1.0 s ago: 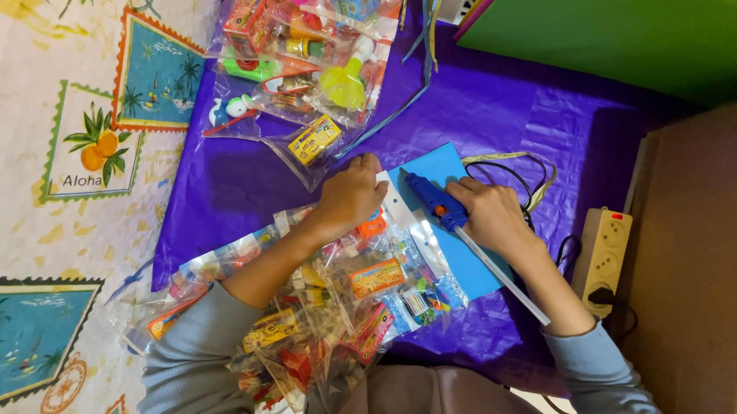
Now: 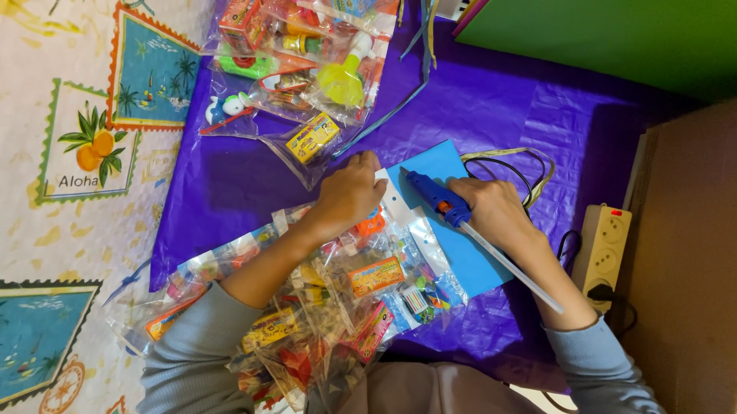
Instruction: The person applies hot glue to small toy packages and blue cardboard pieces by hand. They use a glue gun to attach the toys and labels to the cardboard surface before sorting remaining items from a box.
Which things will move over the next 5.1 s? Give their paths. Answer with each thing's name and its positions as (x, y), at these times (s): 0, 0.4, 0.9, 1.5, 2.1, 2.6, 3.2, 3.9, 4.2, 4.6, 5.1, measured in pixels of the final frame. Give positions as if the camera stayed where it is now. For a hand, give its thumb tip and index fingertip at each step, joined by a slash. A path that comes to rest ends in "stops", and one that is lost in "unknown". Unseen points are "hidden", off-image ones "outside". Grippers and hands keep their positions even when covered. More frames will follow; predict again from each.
blue hot glue gun: (440, 199) (440, 199) (441, 198) (445, 199) (444, 201) (443, 203) (444, 207) (454, 185) (481, 176) (468, 178) (472, 176)
left hand: (382, 182)/(374, 172) (382, 181)/(373, 173) (383, 180)/(374, 172) (383, 180)/(373, 171) (385, 182)/(376, 173) (386, 182)/(377, 174) (386, 182)/(377, 174) (382, 179)/(376, 170) (383, 177)/(385, 163) stops
right hand: (455, 211)/(451, 196) (456, 212)/(451, 195) (456, 216)/(450, 192) (457, 211)/(455, 200) (460, 219)/(459, 204) (465, 221)/(456, 199) (462, 224)/(447, 197) (456, 204)/(460, 196) (475, 199)/(489, 214) (464, 204)/(475, 211) (467, 198)/(478, 206)

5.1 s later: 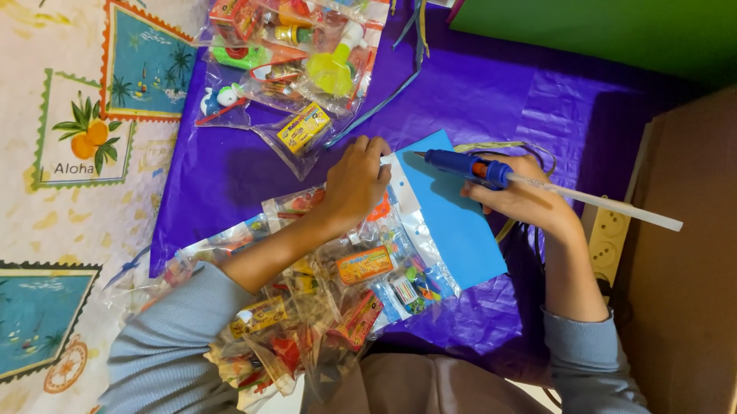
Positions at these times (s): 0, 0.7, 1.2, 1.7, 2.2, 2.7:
blue hot glue gun: (470, 168) (473, 161) (470, 161) (475, 158) stops
left hand: (385, 168)/(385, 156) (391, 166)/(386, 166) (394, 166)/(387, 169) (396, 173)/(387, 163) (399, 180)/(392, 167) (379, 177)/(387, 172)
right hand: (465, 190)/(476, 199) (467, 183)/(476, 195) (462, 181)/(470, 193) (463, 176)/(474, 193) (467, 170)/(470, 191) (463, 171)/(451, 169)

